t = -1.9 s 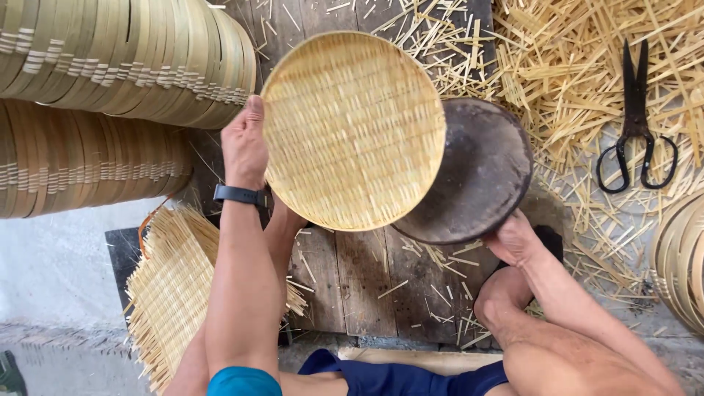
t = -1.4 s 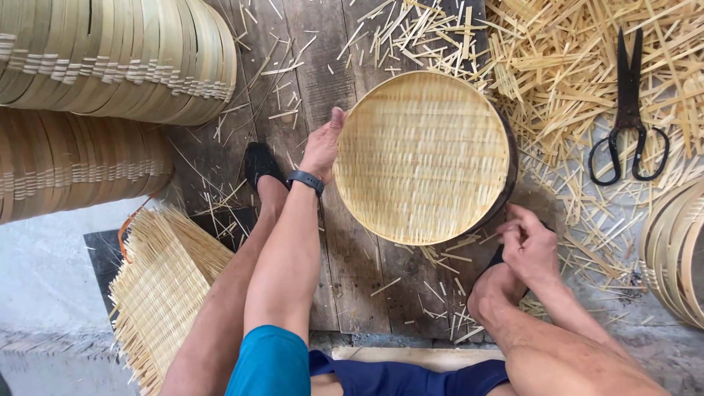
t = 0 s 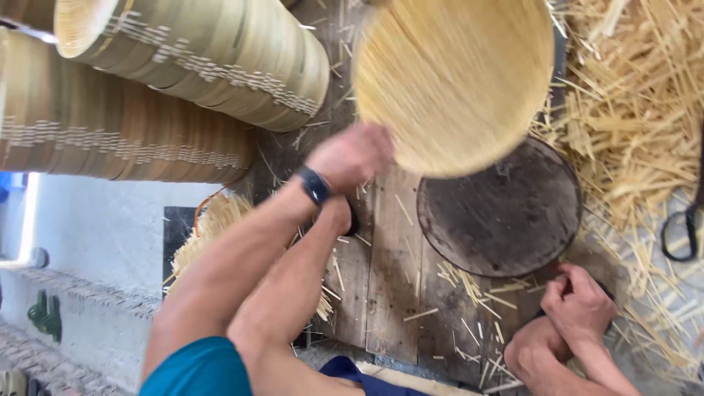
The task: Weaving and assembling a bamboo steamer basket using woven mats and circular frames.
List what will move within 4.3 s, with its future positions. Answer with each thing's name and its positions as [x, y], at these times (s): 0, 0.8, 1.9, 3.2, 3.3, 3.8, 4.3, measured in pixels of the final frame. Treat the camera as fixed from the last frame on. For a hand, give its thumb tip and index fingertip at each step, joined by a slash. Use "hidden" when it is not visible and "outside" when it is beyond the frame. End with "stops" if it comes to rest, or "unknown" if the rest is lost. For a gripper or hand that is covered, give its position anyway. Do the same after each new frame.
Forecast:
round woven bamboo tray: [453, 75] outside stops
woven bamboo mat: hidden hidden hidden hidden [316, 184] [474, 203] [475, 199]
left hand: [369, 150]/[384, 136] outside/[86, 18] [130, 64]/[71, 29] unknown
right hand: [563, 276]/[562, 269] [563, 283]/[561, 279] [570, 271]/[570, 272] [543, 253]/[531, 251] [566, 244]/[547, 243] [555, 212]/[570, 204] [556, 204]/[577, 197]

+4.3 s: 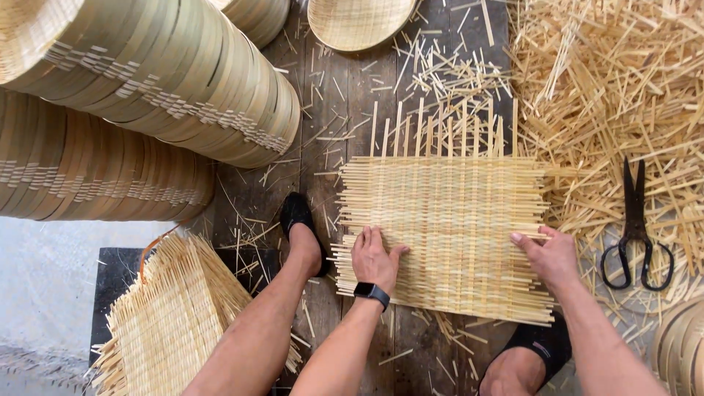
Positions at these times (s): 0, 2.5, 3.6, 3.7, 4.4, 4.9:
thin bamboo hoop: hidden outside [498, 198] [509, 201] [474, 206] [456, 221]
left hand: [406, 249]/[373, 227] [653, 277]/[663, 221] [331, 171]/[345, 201] [338, 176]/[349, 206] [345, 208]/[364, 213] [376, 213]/[371, 208]
right hand: [513, 238]/[529, 232] outside outside/[673, 191] outside/[699, 182] [618, 187]/[597, 183] [536, 231]/[540, 214]

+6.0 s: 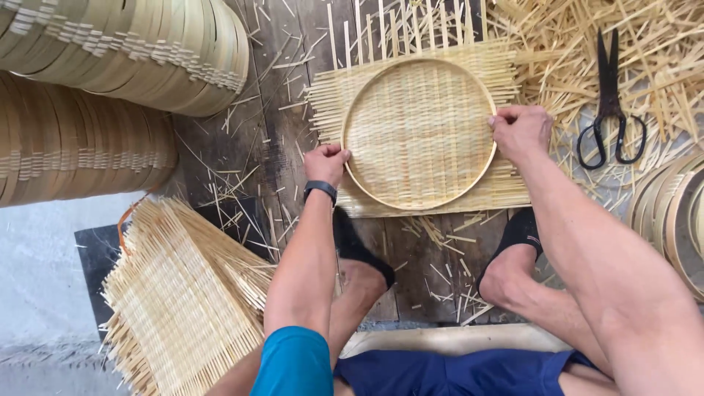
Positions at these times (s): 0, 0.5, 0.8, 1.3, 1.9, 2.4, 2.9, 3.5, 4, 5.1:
woven bamboo mat: [418, 132] [418, 132] [418, 132] [418, 126] [422, 113] [415, 141] [419, 150] [426, 115] [421, 126] [449, 137]
thin bamboo hoop: [419, 133] [419, 134] [419, 135] [430, 141] [423, 135] [418, 153] [420, 157] [426, 116] [421, 127] hidden
left hand: [346, 151]/[340, 147] [348, 152]/[341, 147] [346, 155]/[340, 150] [395, 72]/[392, 59] [394, 69]/[398, 61] [396, 68]/[394, 79] [391, 70]/[389, 85] [323, 125]/[322, 137] [351, 130]/[351, 134] [428, 164]/[403, 99]
right hand: [492, 117]/[498, 112] [492, 121]/[497, 118] [490, 122]/[496, 119] [407, 211]/[396, 163] [381, 208]/[385, 166] [413, 69]/[416, 71] [449, 67]/[459, 97] [615, 0]/[627, 14] [520, 138]/[523, 131] [579, 129]/[594, 123]

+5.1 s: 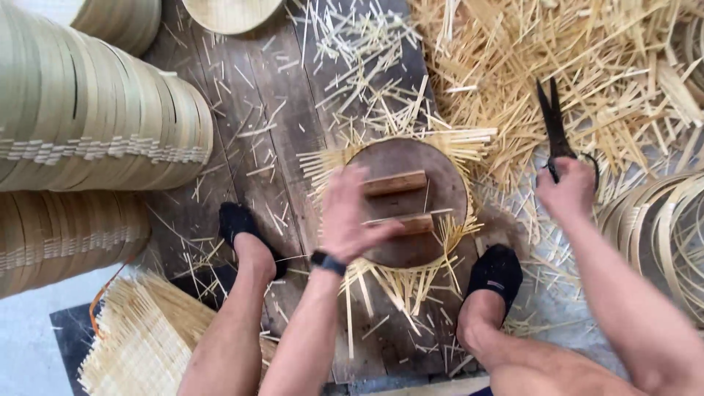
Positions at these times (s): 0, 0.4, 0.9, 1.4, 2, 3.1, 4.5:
dark round wooden mold: [405, 202] [396, 207] [388, 215] [383, 215] [384, 221] [391, 221] [394, 217]
woven bamboo mat: [405, 202] [396, 208] [388, 215] [383, 215] [384, 221] [391, 221] [394, 217]
large black scissors: [560, 148] [558, 161] [534, 204] [521, 200] [495, 205] [475, 183] [485, 178]
left hand: [386, 232]/[354, 172] [415, 248]/[403, 170] [390, 263]/[413, 193] [353, 214]/[319, 187] [396, 201]/[341, 191] [424, 243]/[396, 186] [407, 251]/[418, 202]
right hand: [539, 174]/[552, 167] [553, 204]/[576, 183] [528, 227]/[553, 225] [510, 220]/[537, 223] [494, 221]/[523, 209] [490, 196]/[509, 176] [503, 189]/[519, 190]

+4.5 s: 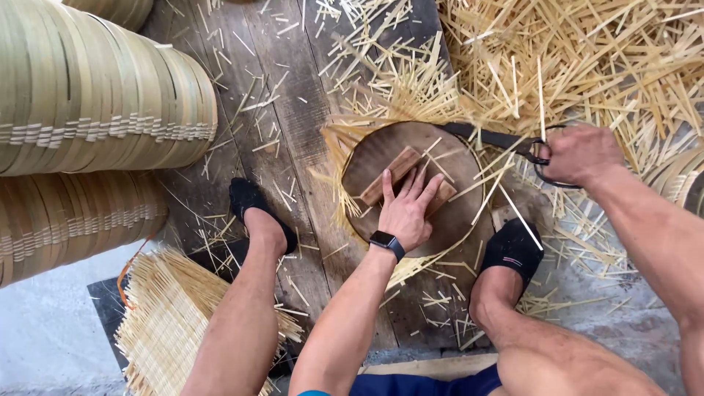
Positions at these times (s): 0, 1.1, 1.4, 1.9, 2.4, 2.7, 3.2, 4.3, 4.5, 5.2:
dark round wooden mold: [412, 189] [408, 192] [408, 193] [404, 192] [403, 194] [400, 196] [397, 198] [400, 193] stops
woven bamboo mat: [412, 189] [408, 192] [408, 193] [404, 192] [403, 194] [400, 196] [397, 198] hidden hidden hidden
thin bamboo hoop: [412, 189] [408, 192] [408, 193] [404, 192] stops
large black scissors: [515, 143] [506, 151] [475, 141] [469, 136] [460, 134] [496, 146] [497, 150] [460, 138] [453, 136] [504, 135]
left hand: [426, 226]/[438, 173] [427, 223]/[415, 193] [431, 165]/[362, 182] [441, 182]/[368, 166] [443, 204]/[378, 162] [436, 221]/[396, 158] [424, 228]/[413, 166] [410, 226]/[430, 193] [409, 227]/[430, 196] [408, 239]/[430, 217]
right hand: [535, 155]/[555, 155] [529, 170]/[543, 157] [495, 162]/[516, 140] [483, 164]/[501, 138] [485, 160]/[504, 131] [504, 168]/[506, 136] [517, 152]/[525, 128] [514, 149]/[536, 142] [486, 153]/[516, 130] [510, 149]/[536, 129]

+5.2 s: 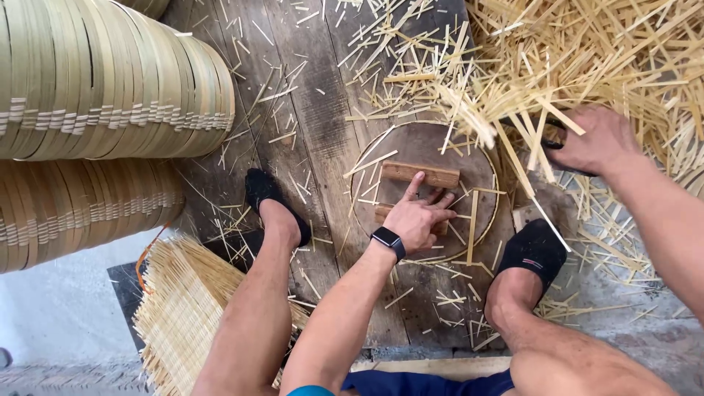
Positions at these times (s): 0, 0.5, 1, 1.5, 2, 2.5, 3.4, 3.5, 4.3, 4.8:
dark round wooden mold: [424, 192] [424, 193] [423, 197] [425, 199] [438, 202] [440, 203] [433, 210] [434, 208] [429, 196] [412, 191]
thin bamboo hoop: [424, 192] [424, 193] [423, 197] [425, 199] [438, 202] [440, 203] [433, 210] [434, 208] [429, 196] [412, 191]
large black scissors: [533, 130] [604, 186] [605, 129] [606, 59] [595, 147] stops
left hand: [429, 237]/[452, 215] [434, 237]/[455, 214] [436, 239]/[455, 215] [447, 246]/[457, 220] [438, 120]/[428, 125] [457, 131]/[444, 125] [361, 189]/[353, 187] [358, 204]/[355, 208] [408, 254]/[410, 250] [382, 253]/[381, 246]
right hand: [541, 146]/[570, 124] [610, 196]/[658, 189] [628, 57]/[661, 59] [571, 79]/[602, 103] [539, 189]/[554, 177] [509, 192]/[518, 193] [495, 236]/[515, 230] [499, 236]/[516, 228] [492, 231]/[489, 231] [458, 229]/[479, 189]

